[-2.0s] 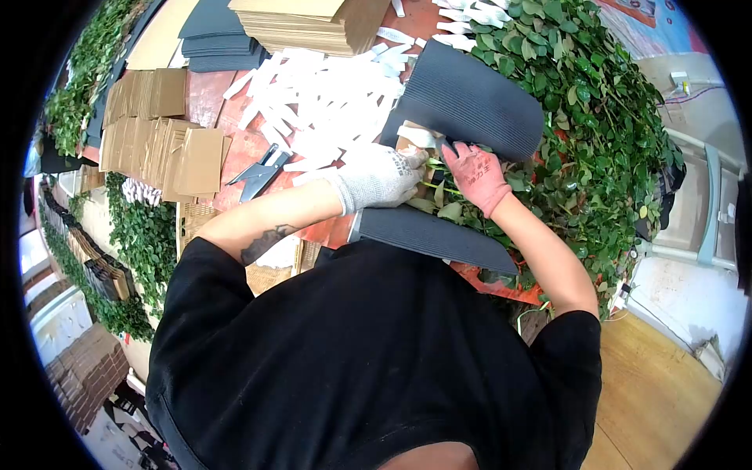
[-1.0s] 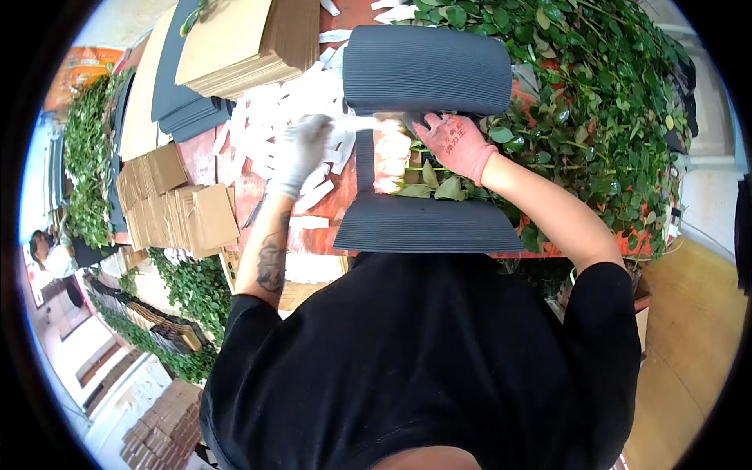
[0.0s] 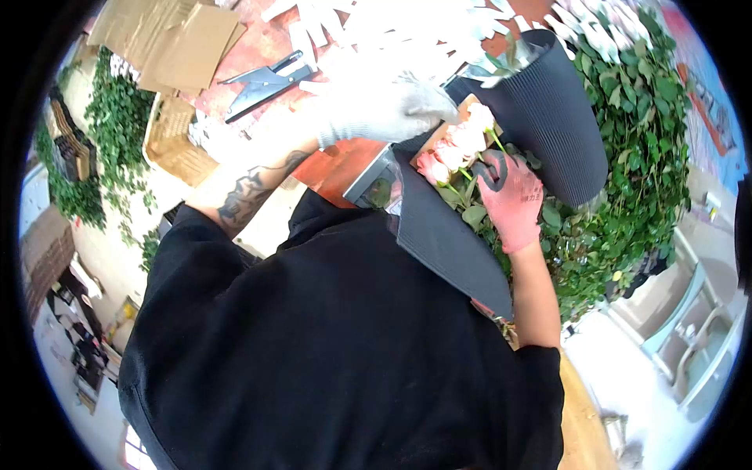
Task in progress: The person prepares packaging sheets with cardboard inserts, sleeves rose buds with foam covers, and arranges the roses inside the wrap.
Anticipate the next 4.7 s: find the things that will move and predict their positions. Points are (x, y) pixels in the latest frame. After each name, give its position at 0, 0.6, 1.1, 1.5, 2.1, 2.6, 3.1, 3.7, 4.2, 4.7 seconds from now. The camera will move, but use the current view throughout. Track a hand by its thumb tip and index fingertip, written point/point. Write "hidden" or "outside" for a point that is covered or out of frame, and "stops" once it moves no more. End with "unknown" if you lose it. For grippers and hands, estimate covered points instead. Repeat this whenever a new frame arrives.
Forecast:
left hand: (436, 121)/(455, 117) (464, 159)/(476, 133) (391, 40)/(403, 16) (395, 71)/(400, 57) (423, 128)/(434, 119) (443, 190)/(453, 177) (454, 181)/(468, 160) (470, 170)/(491, 149) (480, 172)/(490, 140) (480, 174)/(495, 146)
right hand: (481, 175)/(493, 155) (475, 170)/(486, 152) (475, 171)/(484, 150) (477, 169)/(485, 153) (479, 163)/(491, 147) (469, 161)/(489, 147) (478, 171)/(488, 153) (492, 164)/(494, 141) (667, 81)/(666, 73) (633, 97)/(640, 97)

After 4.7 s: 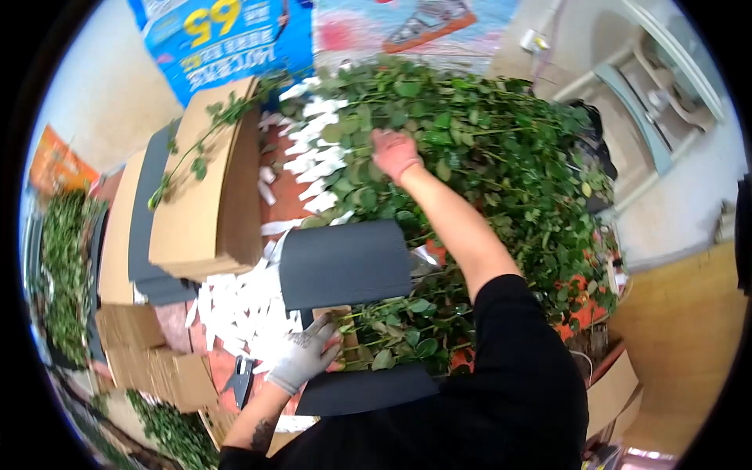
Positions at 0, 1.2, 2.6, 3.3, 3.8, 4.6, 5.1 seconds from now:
pink rose with leafy stem: (394, 139) (395, 307) (363, 297) (349, 307) (348, 305) (341, 298) (340, 298)
white foam bud sleeve: (320, 136) (342, 329) (327, 304) (327, 308) (326, 307) (304, 350) (305, 354)
left hand: (338, 348)/(333, 325) (344, 363)/(336, 337) (345, 362)/(337, 337) (307, 317)/(307, 312) (310, 315)/(308, 310) (303, 340)/(303, 340) (318, 334)/(318, 332)
right hand: (379, 150)/(382, 140) (418, 320)/(389, 316) (361, 317)/(347, 308) (352, 312)/(343, 300) (353, 310)/(346, 299) stops

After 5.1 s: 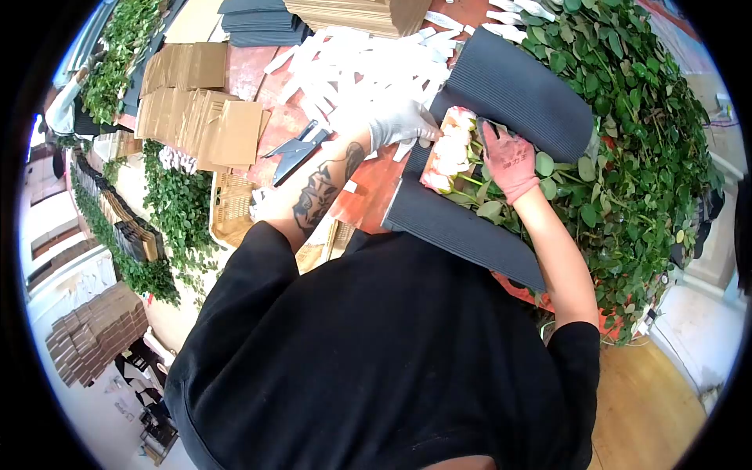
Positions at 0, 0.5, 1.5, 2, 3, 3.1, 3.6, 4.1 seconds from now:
pink rose with leafy stem: (475, 120) (471, 119) (472, 121) (471, 122) (487, 129) stops
left hand: (438, 137)/(434, 136) (433, 135)/(432, 135) (456, 161)/(464, 145) (437, 120)/(465, 121) (448, 141)/(458, 134) (453, 148)/(456, 134) (451, 151)/(452, 135) (447, 166)/(463, 129)
right hand: (490, 144)/(483, 124) (486, 139)/(479, 121) (489, 138)/(488, 128) (474, 152)/(481, 141) (469, 171)/(477, 156) (473, 173)/(480, 158) (463, 181)/(467, 171) (459, 193)/(460, 174)

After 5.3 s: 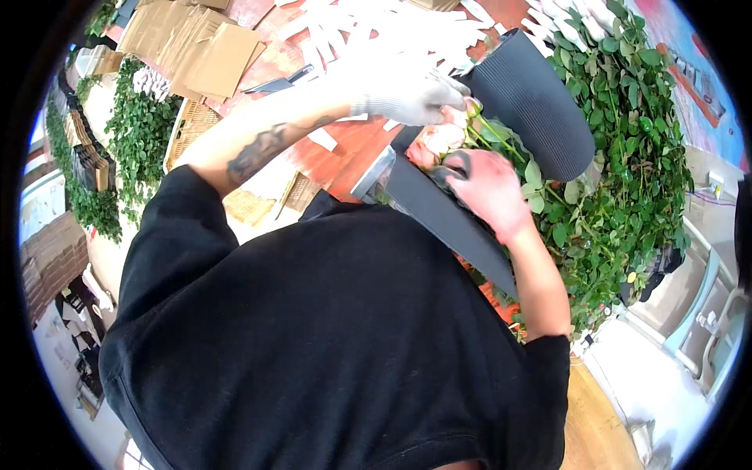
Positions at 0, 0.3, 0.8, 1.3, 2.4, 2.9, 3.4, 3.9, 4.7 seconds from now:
black corrugated wrapping sheet: (531, 103) (531, 103) (574, 101) (452, 198) (478, 168) (447, 210) (468, 172) (441, 209) (458, 207)
small brown cardboard insert: hidden hidden hidden hidden (190, 32) (449, 153) (505, 132) (486, 168) (457, 140)
left hand: (442, 120)/(459, 106) (429, 123)/(451, 132) (424, 98)/(443, 102) (391, 201)/(417, 173) (234, 33)/(232, 25) (433, 129)/(455, 131) (429, 140)/(439, 130) (442, 204)/(438, 186) (425, 191)/(426, 182)
right hand: (449, 178)/(455, 160) (613, 145)/(613, 133) (655, 155)/(651, 133) (527, 185)/(505, 165) (451, 147)/(459, 124) (444, 160)/(448, 128) (516, 153)/(502, 116) (506, 172)/(492, 151) (477, 146)/(475, 156)

